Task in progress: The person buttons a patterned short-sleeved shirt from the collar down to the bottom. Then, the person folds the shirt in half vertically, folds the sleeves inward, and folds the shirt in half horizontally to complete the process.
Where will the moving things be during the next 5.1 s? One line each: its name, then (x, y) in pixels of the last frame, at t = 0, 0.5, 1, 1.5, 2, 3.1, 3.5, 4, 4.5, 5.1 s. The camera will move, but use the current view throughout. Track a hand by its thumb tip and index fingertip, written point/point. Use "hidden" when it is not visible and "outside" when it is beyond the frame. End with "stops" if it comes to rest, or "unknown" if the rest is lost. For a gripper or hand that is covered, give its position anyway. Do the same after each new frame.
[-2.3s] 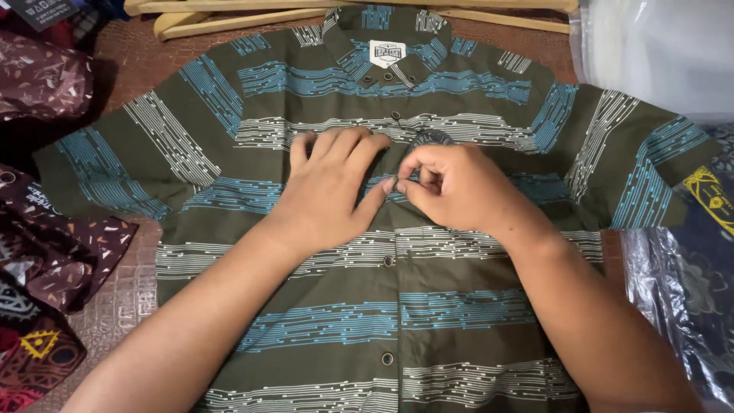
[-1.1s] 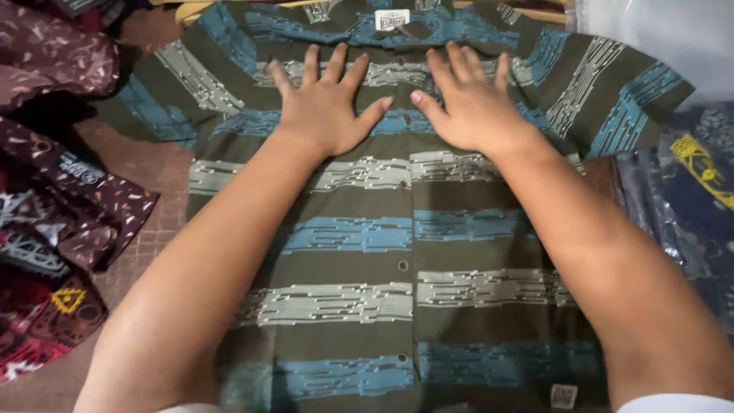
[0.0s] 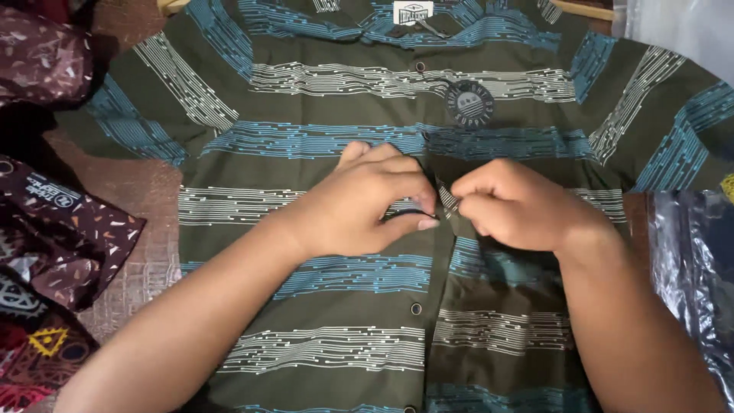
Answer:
left hand: (428, 229)/(420, 215) (426, 232)/(422, 221) (435, 229)/(431, 220) (436, 226)/(430, 220) (428, 221)/(437, 215) (419, 224)/(437, 211) (426, 219)/(443, 210) (420, 230)/(439, 218) (408, 188)/(411, 157) (418, 226)/(392, 152)
right hand: (470, 210)/(487, 234) (458, 220)/(476, 246) (461, 215)/(448, 235) (462, 215)/(468, 241) (459, 232)/(468, 240) (449, 236)/(456, 242) (455, 229)/(470, 239) (456, 209)/(473, 232) (446, 229)/(469, 221) (431, 207)/(449, 147)

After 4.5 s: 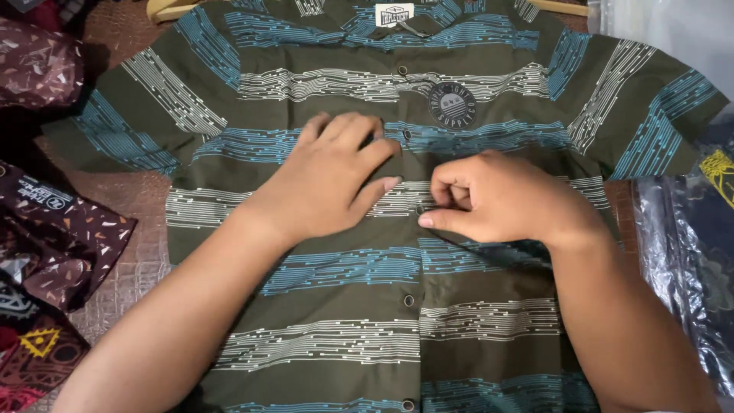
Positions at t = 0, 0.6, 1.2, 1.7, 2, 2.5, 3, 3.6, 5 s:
olive green striped short-sleeved shirt: (407, 213) (411, 207) (411, 126) (413, 131) (411, 144) stops
left hand: (389, 182)/(392, 151) (403, 220)/(376, 146) (399, 118)/(375, 55) (389, 179)/(406, 164) (401, 211)/(411, 194) (398, 208)/(424, 188) (401, 210)/(410, 189) (404, 214)/(406, 200) (404, 211)/(410, 206)
right hand: (430, 223)/(453, 214) (415, 201)/(434, 140) (420, 105)/(439, 47) (421, 187)/(452, 190) (437, 193)/(450, 200) (406, 208)/(448, 210) (444, 198)/(448, 194) (438, 209)/(434, 210) (435, 216)/(427, 203)

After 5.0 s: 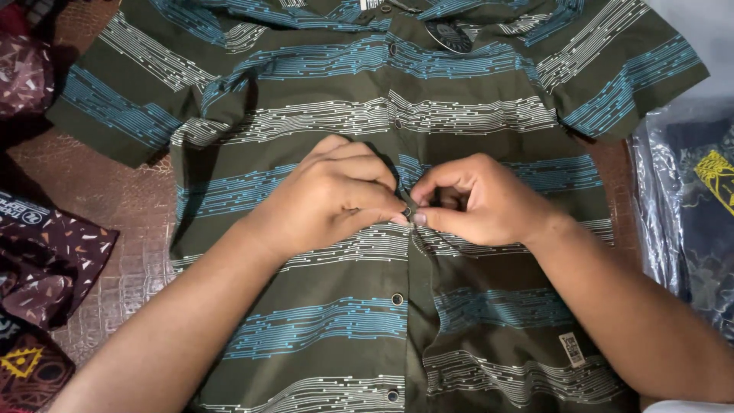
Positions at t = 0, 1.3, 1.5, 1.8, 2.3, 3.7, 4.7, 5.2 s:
olive green striped short-sleeved shirt: (397, 149) (392, 153) (393, 154) (392, 152) (391, 150) (392, 151) (395, 148) (408, 128)
left hand: (393, 223)/(399, 218) (397, 225)/(401, 214) (397, 225)/(399, 214) (395, 221)/(402, 213) (398, 215)/(398, 204) (387, 213)/(403, 203) (346, 232)/(362, 218) (388, 265)/(395, 170)
right hand: (425, 223)/(417, 211) (425, 224)/(412, 216) (419, 218)/(412, 217) (422, 218)/(423, 215) (420, 205)/(419, 209) (418, 212)/(417, 199) (408, 209)/(417, 195) (419, 163)/(419, 136)

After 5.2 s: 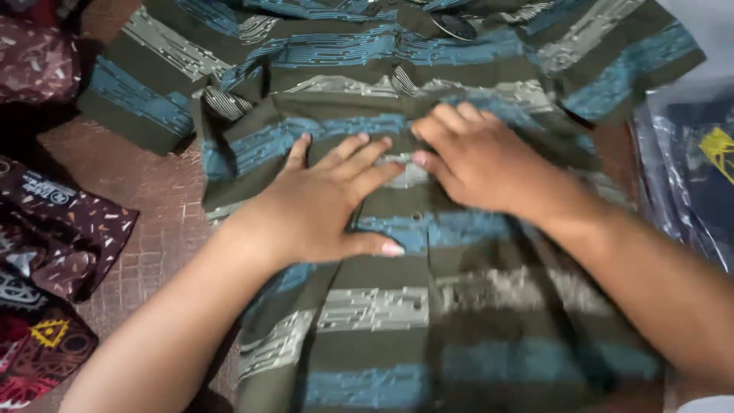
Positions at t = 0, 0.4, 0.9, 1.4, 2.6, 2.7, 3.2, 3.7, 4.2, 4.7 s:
olive green striped short-sleeved shirt: (407, 124) (398, 121) (401, 135) (402, 139) (402, 137) (401, 136) (400, 136) (397, 135) stops
left hand: (393, 254)/(397, 164) (395, 217)/(394, 175) (403, 226)/(402, 208) (412, 221)/(410, 213) (399, 217)/(411, 215) (394, 219)/(413, 216) (392, 221)/(415, 209) (391, 223)/(415, 205) (394, 218)/(413, 204) (392, 224)/(414, 207)
right hand: (419, 156)/(418, 131) (424, 178)/(452, 172) (435, 205)/(443, 217) (432, 212)/(440, 226) (434, 221)/(432, 214) (435, 222)/(433, 213) (440, 219)/(432, 207) stops

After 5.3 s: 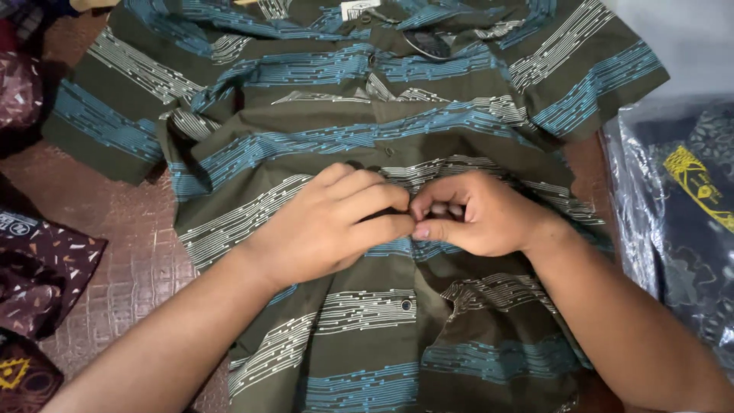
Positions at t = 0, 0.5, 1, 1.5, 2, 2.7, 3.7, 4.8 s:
olive green striped short-sleeved shirt: (385, 153) (383, 158) (386, 163) (385, 163) (389, 160) (386, 161) (404, 164) (389, 166)
left hand: (388, 236)/(411, 219) (385, 246)/(405, 229) (381, 251)/(410, 233) (391, 250)/(411, 235) (385, 256)/(405, 239) (395, 249)/(408, 240) (389, 248)/(389, 179) (399, 275)/(407, 270)
right hand: (422, 239)/(421, 229) (420, 243)/(418, 238) (424, 249)/(424, 242) (424, 248)/(424, 241) (421, 247)/(421, 241) (424, 243)/(417, 243) (421, 241)/(429, 205) (423, 289)/(465, 280)

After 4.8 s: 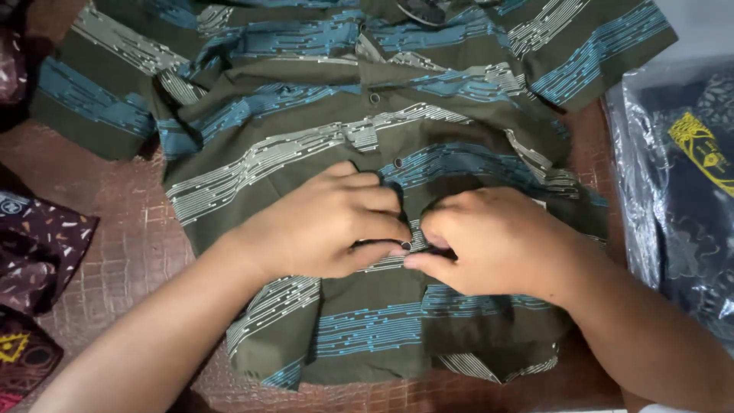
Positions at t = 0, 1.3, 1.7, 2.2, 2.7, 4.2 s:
left hand: (391, 250)/(399, 244) (404, 226)/(400, 214) (407, 229)/(393, 215) (398, 224)/(400, 216) (400, 224)/(401, 217) (396, 230)/(398, 227)
right hand: (415, 264)/(459, 254) (431, 210)/(436, 217) (425, 218)/(435, 227) (429, 213)/(432, 225) (433, 204)/(436, 221) (423, 246)/(442, 249)

